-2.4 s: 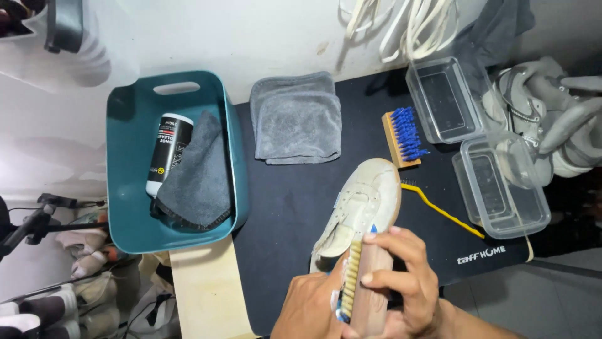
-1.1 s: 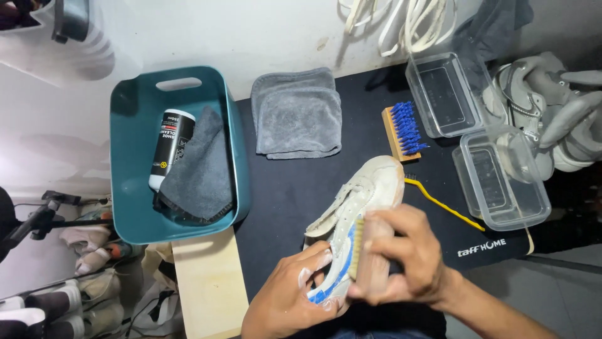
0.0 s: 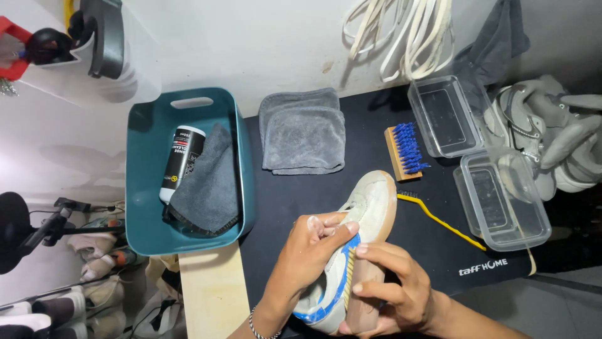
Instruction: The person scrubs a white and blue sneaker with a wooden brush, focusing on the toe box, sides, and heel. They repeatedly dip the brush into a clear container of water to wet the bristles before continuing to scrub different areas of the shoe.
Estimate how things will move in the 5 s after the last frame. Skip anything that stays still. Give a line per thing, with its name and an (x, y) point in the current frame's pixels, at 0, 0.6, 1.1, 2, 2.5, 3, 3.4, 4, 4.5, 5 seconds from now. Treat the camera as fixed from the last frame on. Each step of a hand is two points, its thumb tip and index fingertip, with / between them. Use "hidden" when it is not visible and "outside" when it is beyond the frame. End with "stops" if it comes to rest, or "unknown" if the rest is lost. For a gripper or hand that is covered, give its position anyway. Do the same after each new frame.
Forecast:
white and blue sneaker: (346, 252) (345, 262) (337, 258) (345, 263) (353, 252) (315, 266) (315, 263) (317, 262) (319, 252) (319, 259)
wooden brush with yellow bristles: (363, 292) (380, 216) (376, 207) (390, 208) (431, 200) (388, 236) (374, 263) (361, 298) (385, 221) (366, 276)
left hand: (357, 226)/(340, 247) (348, 226)/(321, 248) (341, 218)/(331, 241) (346, 223)/(345, 246) (354, 269)/(332, 285) (347, 279)/(340, 277) (342, 277)/(343, 246) (355, 273)/(350, 236) (346, 249)/(345, 225) (347, 245)/(361, 234)
right hand: (347, 327)/(365, 276) (343, 254)/(384, 215) (345, 238)/(383, 200) (361, 240)/(398, 197) (416, 239)/(443, 189) (362, 271)/(392, 228) (362, 292)/(380, 256) (351, 323)/(363, 277) (360, 265)/(386, 223) (353, 303)/(368, 260)

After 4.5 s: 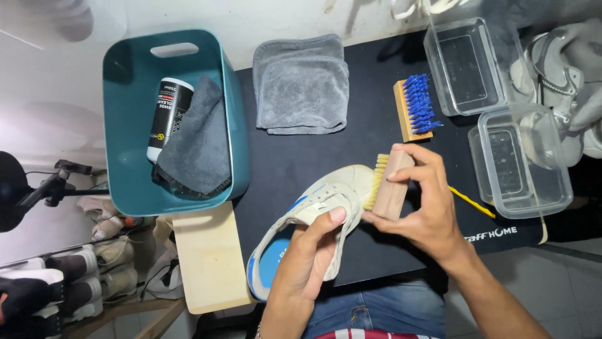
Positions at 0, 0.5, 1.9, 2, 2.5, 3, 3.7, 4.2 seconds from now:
wooden brush with yellow bristles: (388, 186) (364, 242) (392, 178) (378, 218) (425, 185) (364, 237) (354, 254) (396, 171)
left hand: (342, 214)/(344, 189) (344, 210)/(361, 199) (315, 211)/(339, 196) (318, 210)/(343, 197) (302, 212)/(329, 198) (305, 206)/(330, 190) (314, 212)/(337, 192) (298, 211)/(324, 191)
right hand: (359, 231)/(389, 187) (350, 268)/(367, 226) (362, 228)/(397, 184) (351, 254)/(380, 211) (390, 228)/(437, 176) (346, 271)/(372, 229) (340, 281)/(354, 238) (372, 222)/(402, 171)

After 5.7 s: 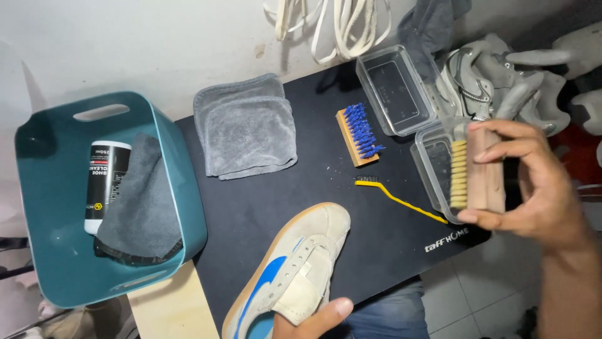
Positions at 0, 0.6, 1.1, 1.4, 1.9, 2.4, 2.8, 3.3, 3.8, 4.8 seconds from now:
white and blue sneaker: (292, 275) (294, 281) (296, 279) (298, 283) (283, 282) (279, 280) (278, 272) (274, 277) stops
wooden brush with yellow bristles: (478, 172) (459, 168) (478, 160) (436, 211) (324, 268) (316, 275) (305, 315) (316, 251) (297, 338) (303, 263)
left hand: (336, 303)/(328, 296) (324, 315)/(305, 290) (300, 314)/(293, 287) (289, 291)/(290, 265) (270, 282)/(302, 250) (273, 277)/(310, 258) (268, 276)/(304, 242) (266, 278)/(296, 238) (258, 259)/(292, 262) (254, 258)/(309, 235)
right hand: (458, 230)/(474, 167) (456, 208)/(456, 156) (468, 204)/(484, 146) (414, 260)/(437, 203) (309, 314)/(334, 256) (314, 310)/(331, 266) outside/(319, 286) (298, 310)/(322, 257) outside/(296, 320) (295, 329)/(304, 271)

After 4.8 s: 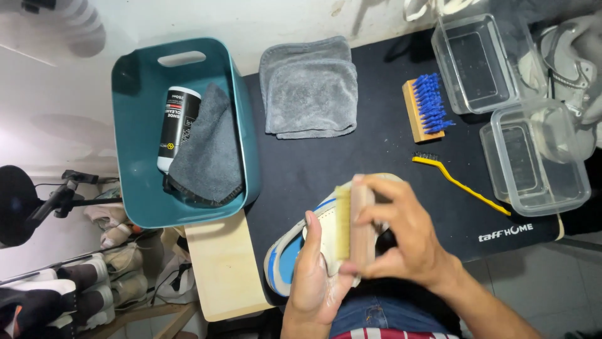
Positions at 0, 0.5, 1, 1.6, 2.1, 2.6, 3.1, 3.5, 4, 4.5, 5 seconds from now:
white and blue sneaker: (325, 234) (329, 237) (327, 236) (340, 229) (332, 242) (333, 236) (336, 236) (332, 237) (331, 235) (325, 230) (322, 226)
wooden brush with yellow bristles: (356, 224) (370, 204) (355, 236) (356, 272) (357, 245) (357, 255) (401, 195) (405, 180) (392, 189) (360, 252) (352, 275)
left hand: (307, 212)/(362, 201) (331, 217)/(366, 205) (309, 215)/(355, 209) (294, 225)/(361, 210) (295, 231)/(363, 206) (308, 207)/(365, 216) (322, 229)/(353, 203) (320, 243)/(339, 210) (328, 255)/(337, 216) (312, 237)/(344, 206) (301, 232)/(347, 210)
right hand: (340, 284)/(357, 231) (356, 241)/(373, 192) (345, 281)/(341, 224) (365, 323)/(346, 266) (362, 300)/(346, 243) (357, 301)/(358, 254) (367, 231)/(402, 194) (378, 208)/(411, 174) (362, 225)/(399, 184) (335, 283)/(373, 231) (367, 313)/(363, 264)

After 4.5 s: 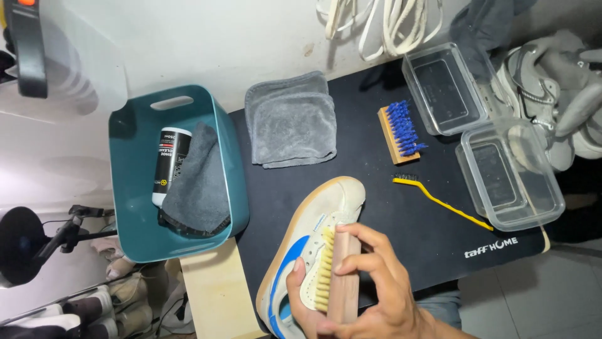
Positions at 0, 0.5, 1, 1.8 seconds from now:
wooden brush with yellow bristles: (339, 276) (329, 300) (330, 290) (382, 205)
left hand: (296, 263)/(329, 229) (286, 259)/(329, 234) (282, 242)/(317, 208) (322, 218)/(313, 206)
right hand: (317, 308)/(349, 255) (341, 337)/(342, 287) (335, 316)/(330, 270) (420, 214)/(392, 191)

